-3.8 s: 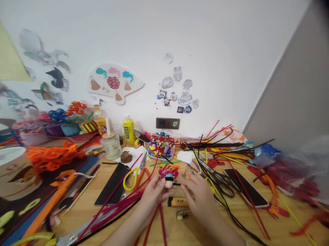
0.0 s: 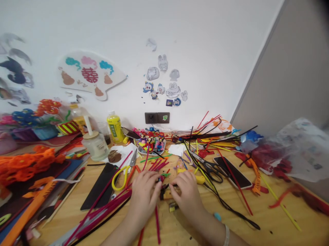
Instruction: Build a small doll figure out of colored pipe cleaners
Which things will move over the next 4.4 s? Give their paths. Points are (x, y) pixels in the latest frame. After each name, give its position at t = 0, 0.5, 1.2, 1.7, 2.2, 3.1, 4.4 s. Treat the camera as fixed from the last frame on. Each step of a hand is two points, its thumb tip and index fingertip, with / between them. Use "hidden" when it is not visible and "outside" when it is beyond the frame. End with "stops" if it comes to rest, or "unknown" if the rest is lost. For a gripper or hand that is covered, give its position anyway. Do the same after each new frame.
short black pipe cleaner piece: (165, 187) (165, 186) (165, 185) (155, 173) (150, 173) (143, 166) (151, 174)
black-handled scissors: (207, 167) (207, 167) (207, 167) (207, 167) (207, 167) (204, 148) (168, 180)
left hand: (159, 183)/(162, 178) (163, 189)/(165, 191) (161, 185)/(162, 189) (150, 175)/(150, 183) (144, 172)/(146, 175) (141, 167)/(139, 174) (155, 174)/(155, 177)
right hand: (172, 184)/(171, 188) (170, 187)/(166, 190) (171, 187)/(166, 187) (176, 199)/(177, 195) (189, 177)/(187, 172) (207, 161)/(209, 145) (174, 199)/(171, 172)

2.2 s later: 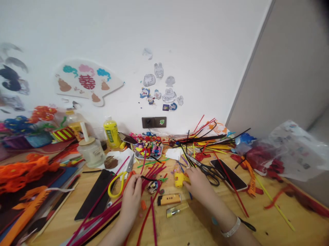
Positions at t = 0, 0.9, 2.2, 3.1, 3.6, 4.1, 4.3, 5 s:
pipe cleaner doll with magenta headdress: (153, 187) (153, 187) (153, 187) (153, 187) (153, 187) (153, 187) (153, 186) (158, 180)
short black pipe cleaner piece: (148, 178) (140, 171) (149, 179) (147, 178) (146, 178) (146, 179) (145, 179) (145, 181)
black-handled scissors: (205, 169) (200, 151) (165, 184) (164, 188) (196, 167) (196, 170) stops
left hand: (141, 178)/(143, 180) (138, 173)/(137, 179) (152, 179)/(152, 182) (152, 181)/(151, 188) (150, 179)/(149, 180) unknown
right hand: (187, 181)/(184, 176) (204, 165)/(205, 148) (172, 205)/(169, 176) (173, 197)/(164, 189) (202, 173)/(199, 167) (193, 176)/(186, 172) (191, 184)/(182, 175) (177, 178)/(177, 169)

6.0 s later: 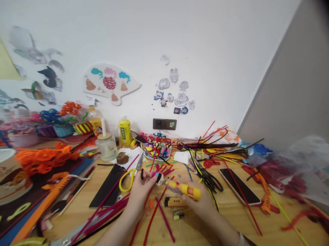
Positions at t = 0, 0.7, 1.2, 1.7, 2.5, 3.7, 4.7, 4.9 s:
pipe cleaner doll with magenta headdress: (159, 178) (159, 180) (159, 180) (159, 180) (159, 181) (159, 179) (174, 213) (174, 212)
yellow hot glue gun: (187, 190) (185, 192) (186, 192) (187, 192) (189, 188) (192, 183) (194, 186) (194, 186)
left hand: (157, 175)/(147, 178) (158, 176)/(146, 179) (158, 176)/(146, 179) (157, 176)/(146, 178) (157, 175)/(148, 177) (157, 175)/(146, 178) (173, 220)/(180, 207) (175, 218)/(177, 206)
right hand: (180, 195)/(178, 191) (178, 198)/(177, 194) (179, 197)/(180, 196) (180, 196)/(180, 195) (181, 193)/(184, 197) (185, 186)/(183, 182) (173, 195)/(174, 198) (175, 192)/(176, 198)

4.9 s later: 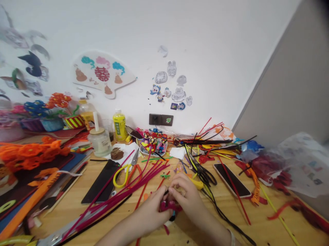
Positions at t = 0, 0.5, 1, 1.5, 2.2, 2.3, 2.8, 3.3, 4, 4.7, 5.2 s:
pipe cleaner doll with magenta headdress: (169, 206) (163, 183) (166, 186) (166, 187) (168, 188) (168, 189) (166, 184) (166, 184) (166, 183) (166, 185) (167, 186)
short black pipe cleaner piece: hidden (181, 173) (171, 188) (170, 189) (170, 189) (170, 189) (167, 185) (167, 185) (167, 184) (168, 186) (169, 187)
left hand: (169, 212)/(172, 201) (165, 181)/(161, 176) (166, 183)/(164, 178) (168, 184)/(163, 179) (169, 187)/(166, 182) (169, 187)/(166, 182) (166, 183)/(162, 179) (166, 184)/(162, 179) (166, 186)/(162, 180) (167, 187)/(163, 181) (168, 189)/(164, 182)
right hand: (171, 187)/(171, 193) (186, 170)/(186, 173) (173, 183)/(174, 189) (172, 184)/(175, 190) (173, 184)/(175, 189) (173, 184)/(174, 189) (171, 190)/(170, 182) (171, 190)/(170, 183) (171, 189)/(170, 182) (172, 191)/(170, 183) (173, 193)/(170, 184)

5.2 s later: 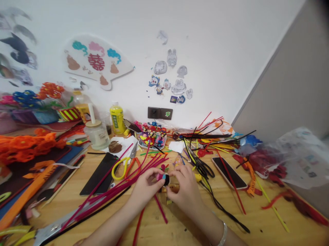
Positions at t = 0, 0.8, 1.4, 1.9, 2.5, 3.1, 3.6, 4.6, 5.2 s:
left hand: (166, 181)/(163, 175) (167, 181)/(164, 175) (166, 178)/(162, 173) (166, 179)/(162, 173) (166, 180)/(163, 174) (165, 179)/(163, 174) (166, 181)/(164, 176) (166, 178)/(163, 172) (163, 173)/(160, 168)
right hand: (172, 185)/(169, 177) (172, 186)/(169, 178) (172, 182)/(170, 175) (173, 179)/(169, 181) (172, 184)/(168, 176) (169, 183)/(168, 176) (171, 185)/(167, 178) (175, 178)/(172, 176) (176, 176)/(174, 173)

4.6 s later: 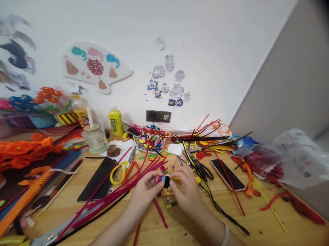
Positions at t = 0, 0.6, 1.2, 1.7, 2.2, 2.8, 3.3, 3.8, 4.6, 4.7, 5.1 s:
pipe cleaner doll with magenta headdress: (166, 181) (164, 179) (153, 178) (152, 183) stops
short black pipe cleaner piece: (167, 182) (164, 180) (153, 179) (152, 182) stops
left hand: (165, 182)/(162, 176) (163, 177)/(159, 172) (153, 172)/(155, 169) (145, 172)/(150, 171) (141, 171)/(144, 172) (134, 169)/(138, 168) (159, 155)/(162, 155) (175, 161)/(176, 162) (167, 184)/(170, 187) (160, 178)/(161, 179) (149, 171)/(148, 170)
right hand: (174, 182)/(171, 180) (175, 180)/(173, 177) (179, 177)/(176, 178) (177, 179)/(174, 182) (188, 169)/(183, 172) (190, 166)/(186, 169) (187, 166)/(184, 172) (185, 167)/(180, 166) (176, 179)/(172, 184) (177, 174)/(174, 178) (190, 172)/(184, 169)

